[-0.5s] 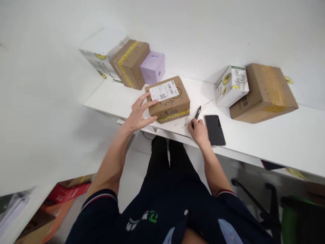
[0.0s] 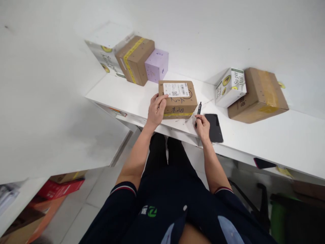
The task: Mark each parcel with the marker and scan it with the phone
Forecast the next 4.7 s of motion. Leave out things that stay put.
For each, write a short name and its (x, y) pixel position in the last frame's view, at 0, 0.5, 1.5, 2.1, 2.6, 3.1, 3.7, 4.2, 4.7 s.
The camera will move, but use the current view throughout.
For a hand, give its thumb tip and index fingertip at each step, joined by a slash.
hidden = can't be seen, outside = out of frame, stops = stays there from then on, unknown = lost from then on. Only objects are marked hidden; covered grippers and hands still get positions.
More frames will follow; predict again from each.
small printed cardboard box with label and yellow tape: (178, 98) (179, 100) (185, 105) (181, 105) (184, 107) (184, 104) (187, 101) stops
black marker: (199, 112) (202, 106) (208, 109) (216, 74) (215, 71) (216, 75) (216, 88) (213, 93) (212, 99)
left hand: (165, 100)/(168, 96) (165, 100)/(160, 92) (173, 124)/(159, 108) (169, 125)/(160, 123) (175, 122)/(163, 113) (179, 119)/(160, 95) (182, 111)/(171, 91) (183, 122)/(181, 111) (183, 122)/(177, 109)
right hand: (197, 119)/(195, 117) (198, 115)/(201, 114) (199, 114)/(197, 114) (203, 87)/(196, 88) (203, 83)/(197, 87) (205, 87)/(199, 89) (204, 96)/(199, 97) (203, 104)/(202, 105) (198, 111)/(199, 104)

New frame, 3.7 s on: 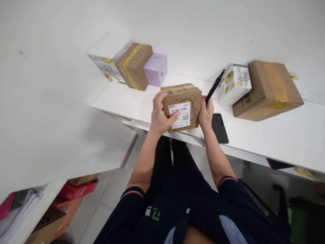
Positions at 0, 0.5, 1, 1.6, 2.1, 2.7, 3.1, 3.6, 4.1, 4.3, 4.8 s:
small printed cardboard box with label and yellow tape: (181, 106) (181, 107) (179, 107) (178, 110) (176, 108) (175, 108) (180, 111) (175, 109) (172, 109) stops
black marker: (214, 87) (211, 94) (210, 101) (204, 108) (203, 108) (201, 108) (204, 115) (198, 111) (212, 110) (223, 118) (206, 109)
left hand: (180, 114)/(168, 95) (183, 125)/(180, 114) (181, 126)/(174, 113) (166, 119)/(157, 109) (168, 117)/(159, 105) (173, 128)/(159, 113) (180, 135)/(164, 121) (179, 128)/(177, 120) (179, 126)/(180, 118) (180, 125)/(183, 114) (178, 125)/(185, 118)
right hand: (203, 97)/(198, 98) (203, 105)/(202, 105) (198, 113)/(199, 105) (203, 113)/(198, 116) unknown

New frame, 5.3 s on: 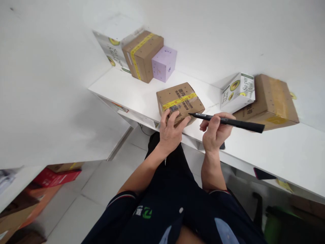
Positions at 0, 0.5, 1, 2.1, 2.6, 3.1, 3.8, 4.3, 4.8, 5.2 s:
black marker: (226, 122) (220, 120) (224, 122) (202, 123) stops
black smartphone: (222, 146) (222, 146) hidden (215, 131) (198, 128) (182, 131) (181, 134) (180, 130) stops
left hand: (179, 124)/(188, 118) (179, 124)/(189, 118) (175, 117)/(183, 112) (181, 144)/(189, 141) (185, 145)/(193, 132) (168, 137)/(176, 128) (168, 136)/(177, 131) (166, 131)/(174, 128) stops
right hand: (215, 117)/(215, 117) (210, 117)/(210, 117) (217, 118)/(217, 112) (209, 136)/(225, 127) (189, 142)/(207, 125) (191, 135)/(193, 127) (191, 135)/(192, 130) (189, 134)/(191, 127) stops

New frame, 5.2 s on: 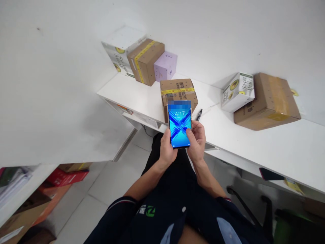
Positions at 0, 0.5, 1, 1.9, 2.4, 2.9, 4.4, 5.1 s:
small printed cardboard box with label and yellow tape: (179, 96) (179, 96) (179, 96) (189, 91) (209, 73) (212, 75) (219, 85) (219, 85)
lilac box: (166, 66) (166, 66) (166, 66) (166, 66) (166, 66) (166, 66) (166, 105) (172, 109)
black smartphone: (180, 125) (185, 125) (218, 133) (223, 136) stops
left hand: (168, 127)/(176, 125) (175, 129)/(182, 124) (185, 135)/(185, 130) (178, 107)/(173, 99) (181, 103)/(183, 99) (164, 82)/(161, 75) (165, 121)/(151, 104) (181, 126)/(168, 115)
right hand: (188, 129)/(191, 123) (186, 137)/(195, 122) (209, 141)/(228, 133) (194, 105)/(202, 95) (195, 91)/(199, 81) (195, 79)/(202, 75) (205, 107)/(208, 102) (201, 120)/(198, 117)

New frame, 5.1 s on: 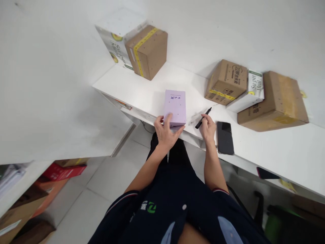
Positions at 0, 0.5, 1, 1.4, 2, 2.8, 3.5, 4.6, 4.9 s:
black marker: (203, 118) (200, 119) (204, 115) (204, 115) (204, 115) (204, 115) (204, 115) (200, 119) (218, 117)
left hand: (184, 126)/(171, 114) (182, 127)/(177, 118) (170, 123)/(174, 128) (166, 124)/(159, 115) (165, 124)/(159, 115) (165, 125)/(162, 116) (167, 120)/(154, 109) (166, 121)/(165, 115) (167, 121)/(166, 115)
right hand: (204, 119)/(201, 115) (202, 122)/(197, 115) (194, 116)/(194, 110) (188, 122)/(189, 115) (190, 121)/(194, 108) (184, 123)/(187, 111) (189, 117)/(188, 114) (204, 118)/(200, 114) (211, 107)/(211, 108)

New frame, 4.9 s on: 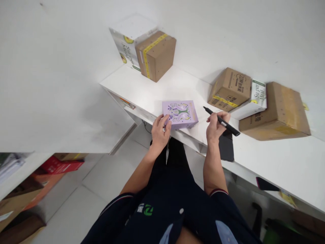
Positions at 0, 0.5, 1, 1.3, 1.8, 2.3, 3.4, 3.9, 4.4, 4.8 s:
black marker: (221, 121) (189, 108) (185, 107) (185, 107) (191, 110) (202, 123) (200, 113) stops
black smartphone: (226, 146) (226, 146) (226, 146) (226, 146) (226, 146) (226, 146) (225, 140) (181, 131) (176, 131) (175, 129)
left hand: (170, 123)/(169, 116) (173, 124)/(172, 117) (174, 124)/(172, 117) (173, 124)/(172, 117) (174, 123)/(172, 117) (174, 124)/(173, 117) (168, 130)/(170, 123) (174, 141)/(183, 134) unknown
right hand: (214, 112)/(213, 113) (176, 104)/(177, 106) (174, 105)/(176, 108) (174, 105)/(176, 109) (181, 104)/(182, 106) (206, 121)/(202, 114) (218, 144)/(240, 138) (180, 142)/(197, 126) (187, 134)/(188, 128) (185, 131)/(186, 127)

